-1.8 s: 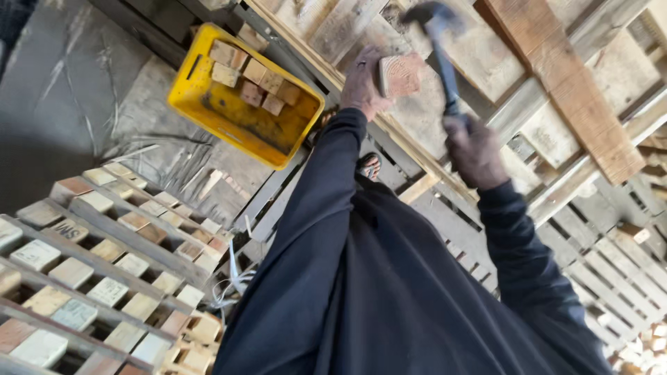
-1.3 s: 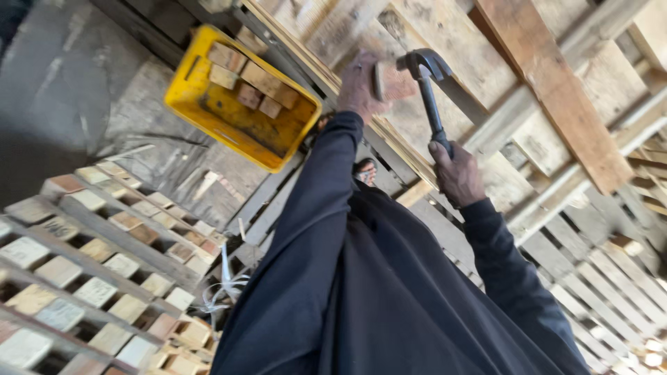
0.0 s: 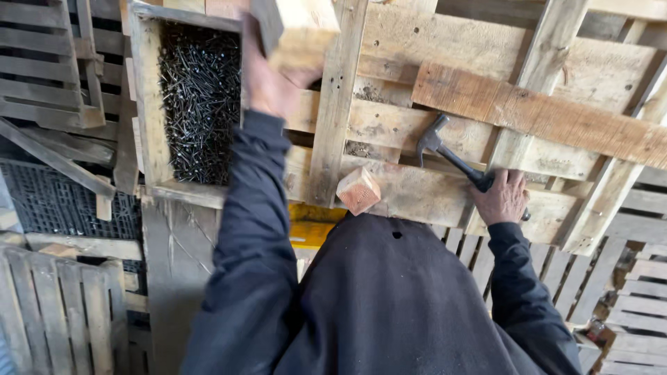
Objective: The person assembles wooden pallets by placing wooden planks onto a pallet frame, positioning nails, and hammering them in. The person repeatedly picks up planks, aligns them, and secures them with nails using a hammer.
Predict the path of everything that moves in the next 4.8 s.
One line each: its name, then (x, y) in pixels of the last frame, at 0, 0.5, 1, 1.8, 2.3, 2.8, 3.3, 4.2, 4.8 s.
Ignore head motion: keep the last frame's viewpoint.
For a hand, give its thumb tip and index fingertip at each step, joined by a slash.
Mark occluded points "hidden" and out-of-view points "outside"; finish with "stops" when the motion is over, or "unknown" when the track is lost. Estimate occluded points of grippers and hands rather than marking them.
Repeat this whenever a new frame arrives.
pale wooden block with nail holes: (296, 31) (414, 172) (401, 206) (397, 199) (406, 192) (395, 206) (457, 213) (457, 203) (462, 213)
tan wooden block: hidden hidden hidden hidden hidden hidden hidden outside (382, 161)
left hand: (248, 25)/(264, 13) (389, 161)/(390, 141) (344, 177)/(333, 167) (368, 189)/(364, 179) (371, 189)/(365, 179) (369, 189)/(363, 172) (375, 191)/(372, 184) outside (372, 181)/(364, 151)
right hand: (465, 186)/(493, 174) (418, 198)/(432, 134) (400, 221)/(416, 179) (395, 223)/(403, 178) (401, 223)/(421, 174) (393, 231)/(395, 185) (454, 230)/(466, 187) (432, 215)/(458, 188) (470, 186)/(478, 170)

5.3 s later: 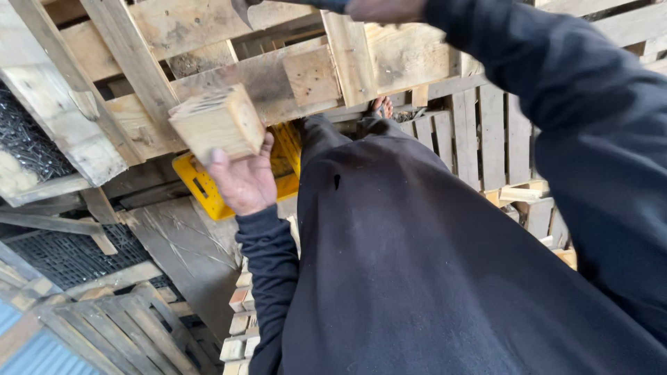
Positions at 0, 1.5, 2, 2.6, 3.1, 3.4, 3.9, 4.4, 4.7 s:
claw hammer: (307, 3) (453, 118) (492, 123) (462, 17) outside outside stops
tan wooden block: (219, 125) (431, 46) (424, 49) (425, 62) (436, 58) (444, 44) (438, 67) hidden hidden
orange-brown wooden plank: outside outside outside outside outside outside (315, 29) (321, 87) (327, 90)
left hand: (215, 155)/(212, 119) (434, 77)/(412, 19) (386, 22)/(416, 12) (409, 97)/(413, 37) (421, 98)/(426, 33) (455, 88)/outside (214, 46)/(214, 25) (239, 124)/(259, 141) (372, 129)/(360, 102)
right hand: (367, 23)/(377, 13) (451, 155)/(454, 163) (476, 157)/(470, 168) (472, 58)/(495, 37) unknown

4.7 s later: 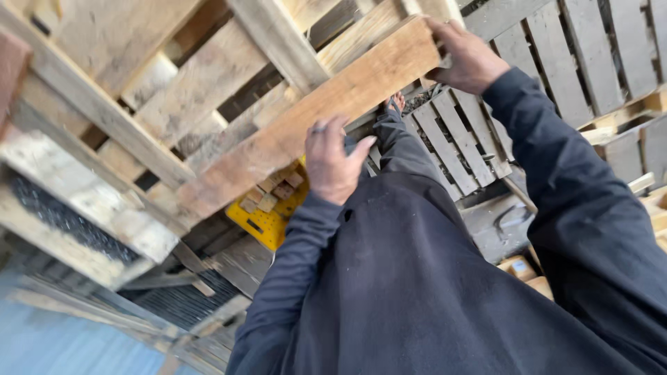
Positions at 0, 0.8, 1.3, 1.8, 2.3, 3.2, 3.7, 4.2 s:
orange-brown wooden plank: (311, 120) (304, 131) (307, 129) (303, 130) (283, 99) stops
left hand: (366, 141)/(343, 121) (393, 107)/(374, 42) (404, 97)/(382, 41) (403, 102)/(379, 42) (393, 73)/(358, 33) (93, 224)/(96, 222) (83, 187)/(86, 210) (89, 187)/(94, 191)
right hand: (426, 76)/(425, 15) (412, 79)/(392, 27) (414, 83)/(392, 29) (413, 79)/(392, 28) (425, 83)/(436, 53) (260, 171)/(259, 165) (242, 184)/(240, 176) (230, 186)/(229, 179)

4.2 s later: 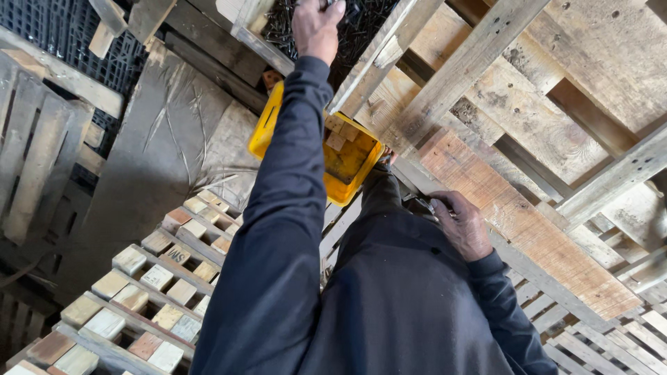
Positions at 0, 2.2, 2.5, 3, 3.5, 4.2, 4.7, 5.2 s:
tan wooden block: hidden hidden hidden hidden hidden (522, 292) (523, 279) (519, 278)
orange-brown wooden plank: (526, 224) (526, 224) (526, 224) (526, 224) (508, 241) (562, 262) (569, 260) (548, 261)
handful of nails: (336, 8) (338, 54) (447, 155) hidden hidden hidden hidden hidden
left hand: outside (309, 21)/(327, 32) (449, 117)/(451, 143) (565, 282)/(550, 283) (499, 275)/(551, 249) (557, 291)/(613, 259) (560, 287)/(613, 253) (539, 292)/(587, 258)
right hand: (434, 204)/(434, 196) (344, 29)/(347, 27) (468, 182)/(475, 157) (510, 298)/(516, 296) (531, 287)/(505, 254) (521, 309)/(518, 277) (525, 300)/(513, 263) (496, 287)/(539, 296)

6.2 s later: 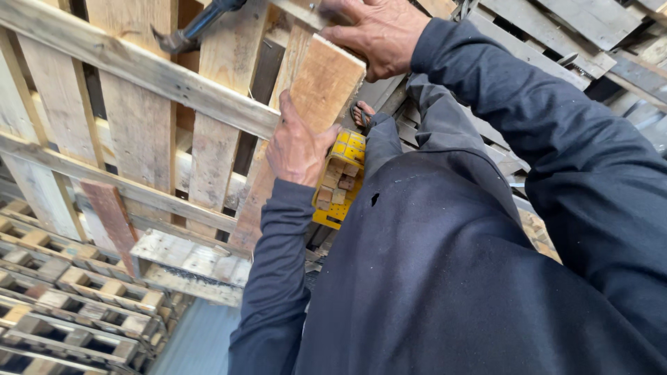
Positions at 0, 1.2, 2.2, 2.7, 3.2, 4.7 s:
claw hammer: (206, 18) (206, 18) (206, 18) (209, 25) (211, 34) (424, 154)
orange-brown wooden plank: (295, 135) (294, 150) (290, 140) (295, 137) stops
handful of nails: hidden hidden hidden (287, 91) (273, 119) (312, 70)
left hand: (338, 129)/(282, 89) (354, 114)/(294, 87) (358, 90)/(298, 54) (278, 93)/(274, 73) (261, 116)/(258, 104) (331, 52)/(318, 57)
right hand: (364, 73)/(321, 33) (363, 74)/(325, 38) (391, 57)/(330, 15) unknown

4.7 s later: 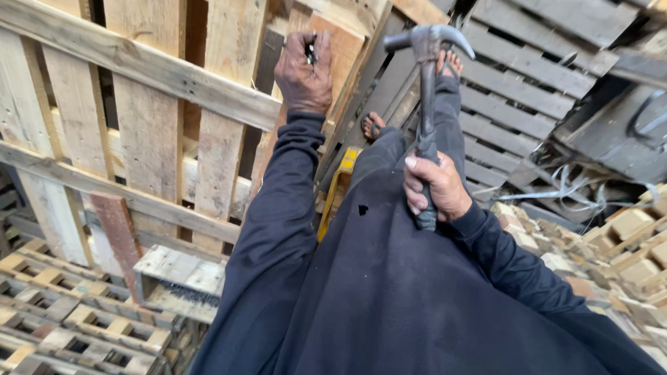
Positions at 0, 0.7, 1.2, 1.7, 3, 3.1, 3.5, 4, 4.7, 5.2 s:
claw hammer: (426, 120) (391, 138) (394, 129) (383, 154) (439, 75) (440, 69) (430, 55) (433, 43) outside outside
handful of nails: (311, 54) (299, 46) (298, 44) (332, 20) (336, 34) (338, 32) (344, 33) (321, 36) (280, 27) (275, 26)
left hand: (327, 35)/(315, 42) (316, 30)/(306, 38) (313, 30)/(304, 39) (354, 26)/(340, 22) (347, 32)/(339, 22) (350, 32)/(342, 22) (357, 26)/(351, 19) (324, 21)/(316, 12) (283, 16)/(275, 13) (276, 22)/(272, 13)
right hand: (413, 162)/(414, 167) (372, 173)/(374, 185) (380, 165)/(380, 172) (380, 175)/(384, 182) (441, 137)/(448, 135) (445, 133)/(452, 132) (447, 116)/(463, 118) (453, 99)/(460, 96) outside outside

